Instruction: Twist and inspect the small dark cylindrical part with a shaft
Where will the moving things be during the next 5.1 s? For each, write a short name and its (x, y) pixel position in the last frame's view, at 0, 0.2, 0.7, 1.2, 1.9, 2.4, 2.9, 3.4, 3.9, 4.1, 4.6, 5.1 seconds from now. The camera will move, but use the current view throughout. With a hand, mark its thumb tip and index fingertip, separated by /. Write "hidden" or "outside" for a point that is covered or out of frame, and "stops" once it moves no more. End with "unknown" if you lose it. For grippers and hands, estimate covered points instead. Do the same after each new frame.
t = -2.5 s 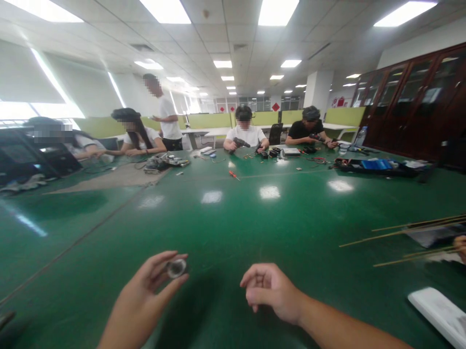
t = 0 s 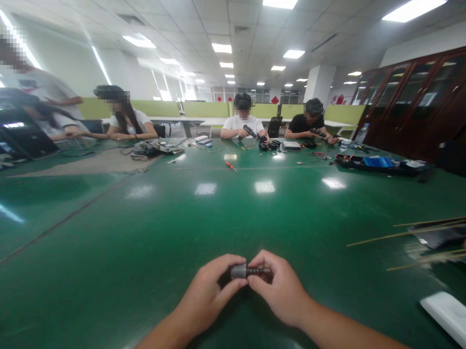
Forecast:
right hand: (251, 279)/(250, 275) (251, 281)/(249, 276) (252, 279)/(252, 274) (250, 276)/(252, 274) (251, 277)/(252, 273) (251, 276)/(252, 273) (250, 275)/(253, 271) (250, 274)/(253, 270) (249, 273)/(253, 271) (249, 273)/(253, 271) (248, 271)/(253, 270) (249, 268)/(254, 269)

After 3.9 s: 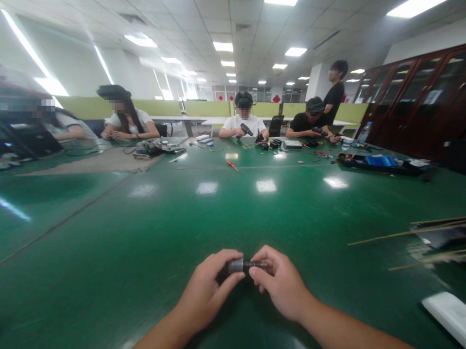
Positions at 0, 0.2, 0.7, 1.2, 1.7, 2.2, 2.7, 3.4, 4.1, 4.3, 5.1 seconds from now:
small dark cylindrical part with shaft: (245, 265) (245, 265) (244, 264) (243, 263) (242, 263) (242, 262) (242, 261) (240, 259) (239, 258) (239, 258) (231, 250)
left hand: (238, 273)/(241, 258) (238, 273)/(241, 259) (238, 272)/(241, 258) (237, 271)/(240, 257) (237, 271)/(240, 256) (236, 270)/(238, 256) (236, 269)/(238, 255) (235, 267)/(237, 255) (233, 264)/(236, 252) (233, 263)/(236, 251) (228, 254)/(228, 245)
right hand: (249, 271)/(253, 268) (249, 271)/(253, 268) (248, 269)/(253, 268) (249, 266)/(254, 267) (249, 266)/(255, 266) (250, 264)/(255, 264) (251, 261)/(256, 264) (253, 259)/(257, 262) (253, 258)/(258, 261) (253, 259)/(258, 261) (262, 247)/(262, 261)

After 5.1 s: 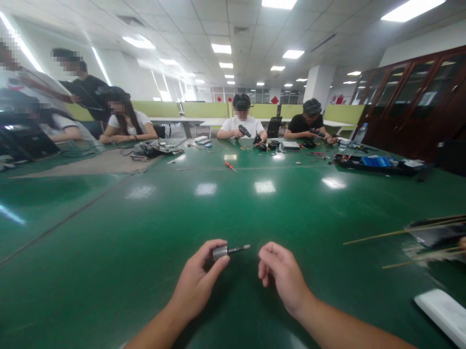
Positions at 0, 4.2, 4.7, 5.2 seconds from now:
small dark cylindrical part with shaft: hidden (145, 260) (240, 264) (243, 261)
left hand: (226, 255)/(225, 246) (179, 262)/(173, 243) (241, 275)/(248, 258) (241, 270)/(243, 259)
right hand: (259, 248)/(260, 261) (234, 308)/(233, 291) (255, 275)/(251, 243) (251, 277)/(245, 262)

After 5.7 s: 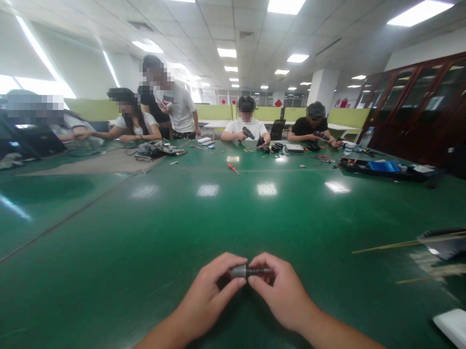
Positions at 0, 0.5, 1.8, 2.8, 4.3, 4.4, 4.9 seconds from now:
left hand: (243, 279)/(249, 266) (241, 278)/(248, 266) (241, 275)/(246, 263) (240, 275)/(246, 262) (238, 272)/(243, 258) stops
right hand: (251, 280)/(247, 274) (249, 275)/(247, 279) (250, 273)/(248, 275) (251, 271)/(251, 274) (253, 266)/(254, 269) stops

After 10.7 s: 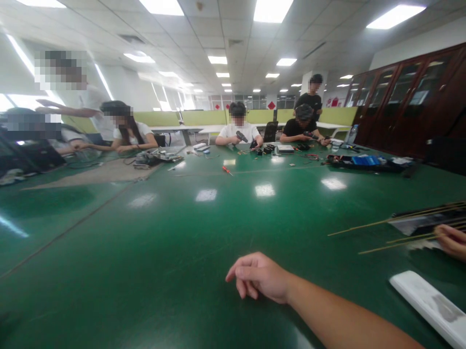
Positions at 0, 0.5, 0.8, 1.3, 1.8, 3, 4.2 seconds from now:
small dark cylindrical part with shaft: hidden hidden hidden (232, 247) (237, 259) stops
right hand: (233, 272)/(228, 284) (231, 280)/(227, 286) (231, 284)/(227, 284) (251, 264)/(246, 242) (244, 273)/(239, 254) (240, 266)/(237, 265) (241, 264)/(240, 264)

